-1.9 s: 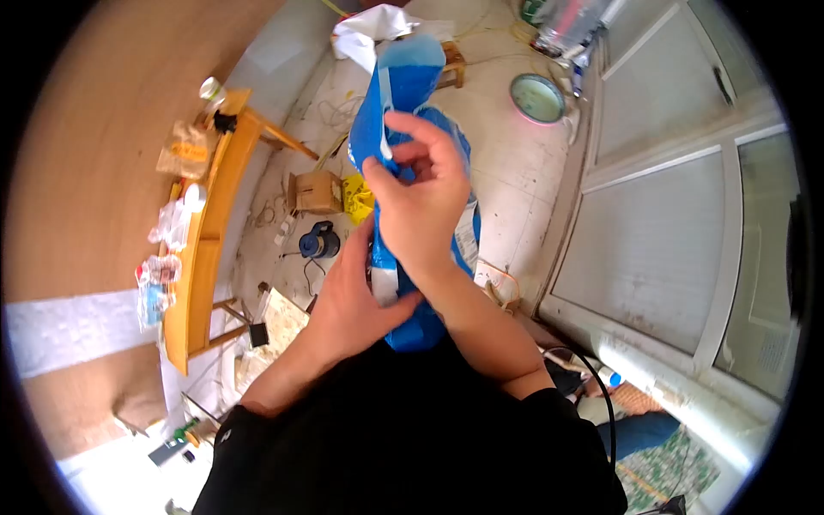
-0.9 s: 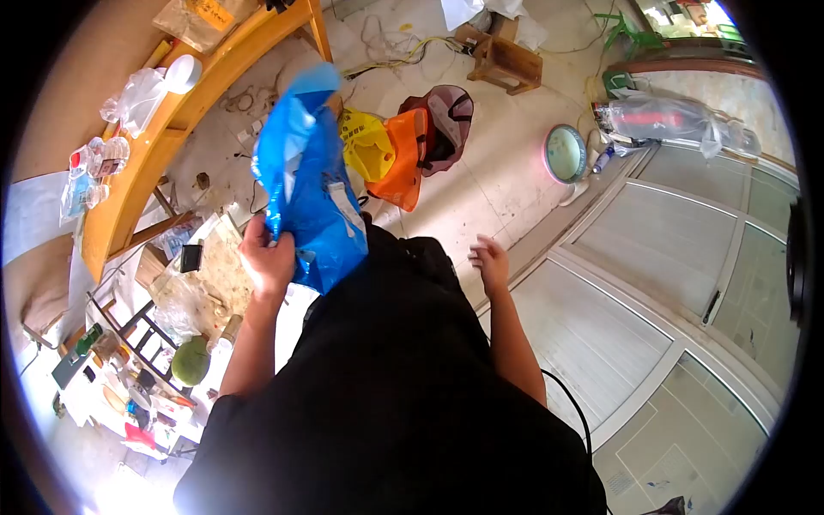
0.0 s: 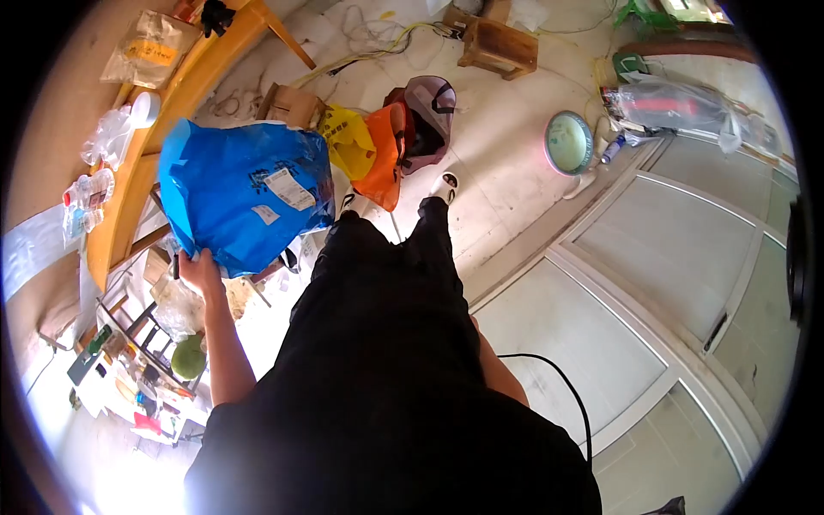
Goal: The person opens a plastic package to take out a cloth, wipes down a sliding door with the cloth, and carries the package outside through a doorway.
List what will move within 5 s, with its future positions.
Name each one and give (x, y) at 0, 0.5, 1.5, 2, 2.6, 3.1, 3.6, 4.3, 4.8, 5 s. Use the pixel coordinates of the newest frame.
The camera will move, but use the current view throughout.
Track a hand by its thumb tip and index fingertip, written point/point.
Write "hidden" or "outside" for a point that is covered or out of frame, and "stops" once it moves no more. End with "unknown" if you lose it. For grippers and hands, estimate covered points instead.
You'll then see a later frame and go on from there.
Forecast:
blue plastic package: (245, 191) (276, 195) (303, 234) (284, 250) (284, 250) (284, 250) (284, 250) hidden hidden hidden
white cloth: hidden (459, 95) (459, 95) (459, 95) (459, 95) (459, 95) (525, 85) (667, 180) (664, 251) (672, 269)
left hand: (203, 250)/(197, 242) (257, 247)/(242, 240) (308, 267)/(297, 273) (373, 130)/(366, 125) (481, 175)/(475, 173) (491, 154)/(486, 151) (481, 145)/(480, 146) (636, 153)/(620, 134) (650, 229)/(654, 225) (665, 243)/(666, 236)
right hand: (453, 315)/(451, 315) (530, 285)/(525, 286) (553, 268)/(548, 268) (543, 230)/(542, 232) (467, 110)/(467, 115) (466, 107)/(467, 111) (524, 100)/(523, 102) (658, 189)/(657, 184) (666, 262)/(667, 261) (665, 289)/(668, 289)

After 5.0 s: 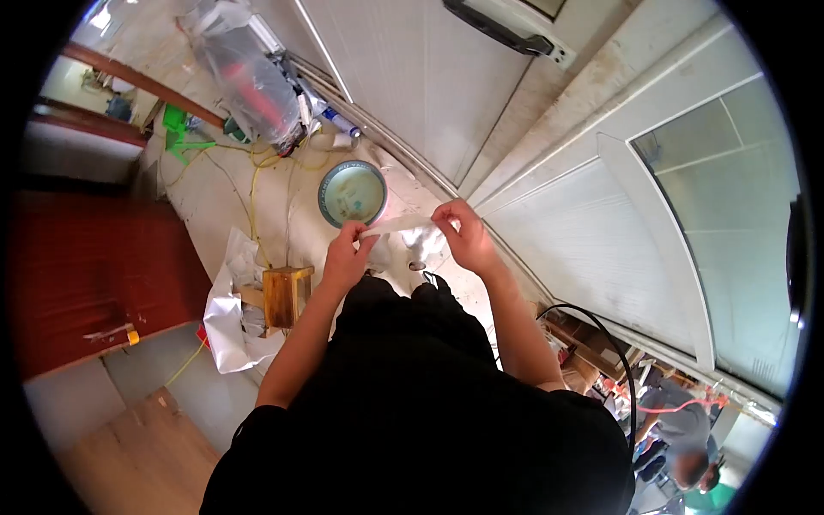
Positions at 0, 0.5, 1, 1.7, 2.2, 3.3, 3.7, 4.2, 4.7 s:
white cloth: (400, 239) (434, 211) (508, 320) (489, 303) (483, 322) (463, 293) (473, 307) (470, 319) (470, 313)
white sliding door with black handle: (412, 26) (412, 26) outside outside outside outside outside outside outside
left hand: (373, 238)/(366, 231) (453, 247)/(459, 235) (543, 62)/(520, 42) (551, 50)/(518, 38) (543, 51)/(511, 37) (499, 23)/(463, 18) outside outside outside
right hand: (441, 222)/(439, 215) (451, 207)/(431, 210) (508, 317)/(513, 309) (502, 317)/(505, 311) (493, 326)/(497, 323) (475, 318)/(481, 309) (482, 326)/(490, 319) (480, 332)/(489, 329) (477, 338)/(487, 333)

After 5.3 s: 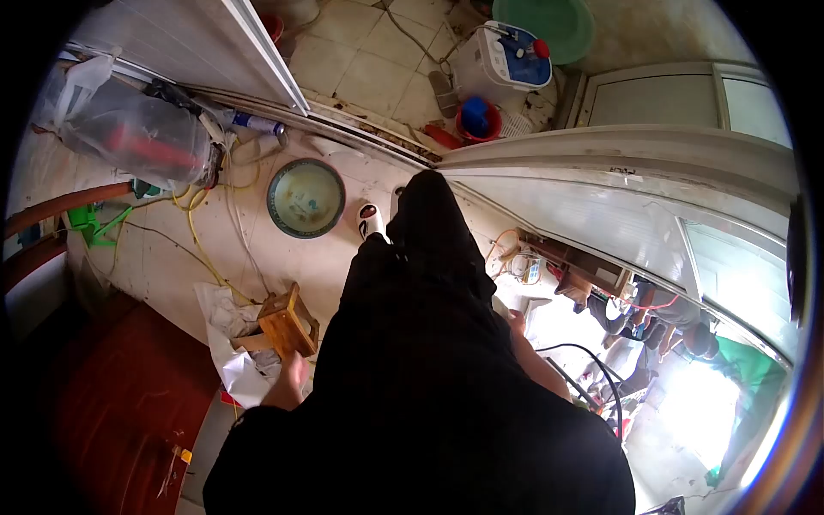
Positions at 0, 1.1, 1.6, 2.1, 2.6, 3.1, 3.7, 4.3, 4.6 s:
white cloth: (501, 309) hidden hidden hidden hidden (543, 74) hidden outside outside
left hand: (288, 342)/(294, 348) (307, 148)/(312, 154) (382, 51)/(374, 60) outside outside outside unknown
right hand: (506, 321)/(510, 310) (484, 272)/(487, 268) (480, 274)/(481, 273) (509, 261)/(509, 265) (516, 201)/(516, 203) (566, 94)/(566, 102) unknown

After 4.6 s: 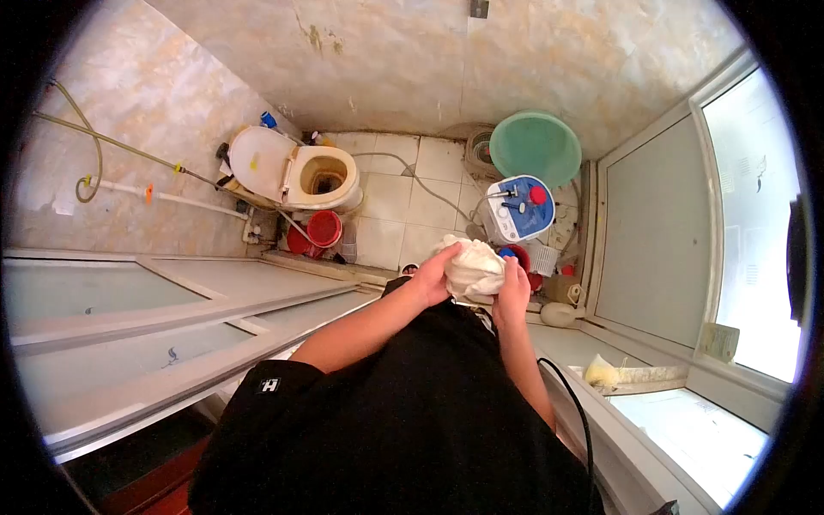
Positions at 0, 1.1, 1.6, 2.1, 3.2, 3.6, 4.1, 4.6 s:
white cloth: (472, 268) (484, 279) (496, 285) (501, 288) (497, 267) (488, 269) (491, 283) (523, 288)
left hand: (460, 244)/(476, 247) (470, 248)/(479, 254) (486, 256)/(494, 260) (481, 253)/(492, 255) (464, 261)/(467, 263) (461, 274)/(460, 269) (443, 281)/(443, 283) (393, 357)/(399, 352)
right hand: (514, 259)/(503, 257) (512, 286)/(507, 275) (512, 306)/(518, 284) (520, 315)/(528, 287) (526, 270)/(515, 254) (530, 275)/(519, 256) (534, 283)/(519, 266) (560, 294)/(544, 271)

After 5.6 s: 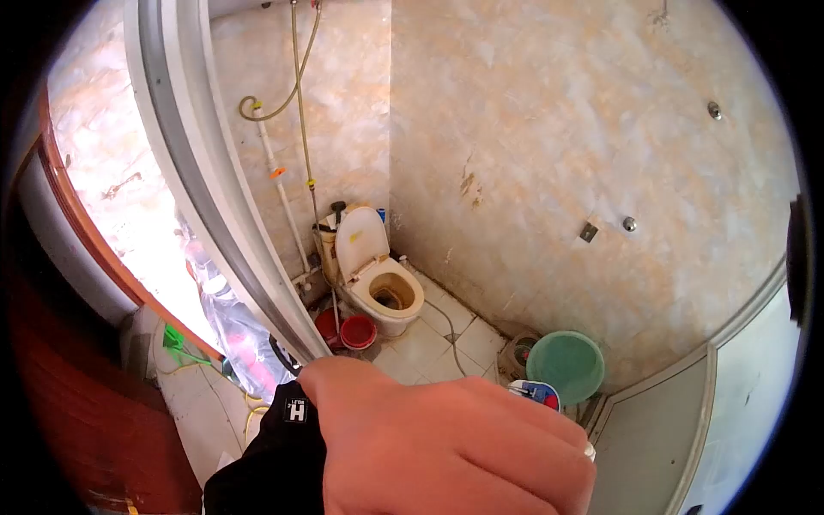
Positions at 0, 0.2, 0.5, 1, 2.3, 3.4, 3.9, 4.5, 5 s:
white cloth: (588, 452) (585, 456) (559, 450) (566, 436) (559, 427) (557, 408) (561, 434) (556, 466) outside
right hand: (584, 474)/(589, 457) (583, 474)/(590, 454) (583, 471)/(581, 450) (590, 459)/(586, 439) (558, 441)/(563, 430) (563, 410)/(571, 412) (568, 419)/(580, 424) (559, 463)/(565, 475) outside

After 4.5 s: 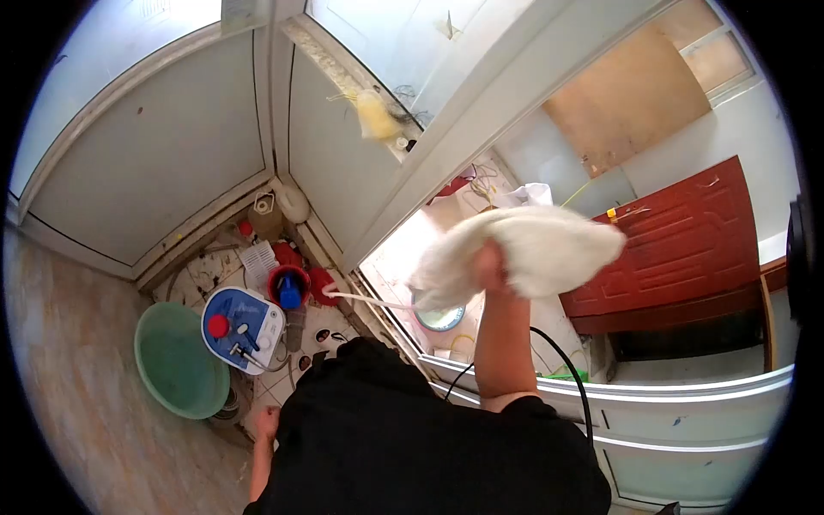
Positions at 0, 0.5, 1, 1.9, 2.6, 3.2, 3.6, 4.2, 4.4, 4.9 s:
white cloth: (521, 251) (622, 114) (519, 108) (445, 180) (438, 187) (474, 166) (429, 213) (403, 237) (441, 194) (425, 231)
left hand: (276, 407)/(274, 408) (261, 397)/(267, 400) (280, 445)/(282, 442) (279, 437)/(284, 434) (290, 437)/(288, 435) (292, 437)/(294, 434) (281, 440)/(284, 436) (272, 436)/(275, 431) (278, 439)/(281, 435) (281, 439)/(281, 433)
right hand: (487, 252)/(505, 225) (706, 51)/(699, 53) (519, 108)/(515, 84) (432, 196)/(425, 167) (426, 197)/(419, 172) (457, 176)/(450, 141) (415, 205)/(409, 173) (400, 233)/(399, 202) (428, 191)/(436, 156) (405, 227)/(412, 210)

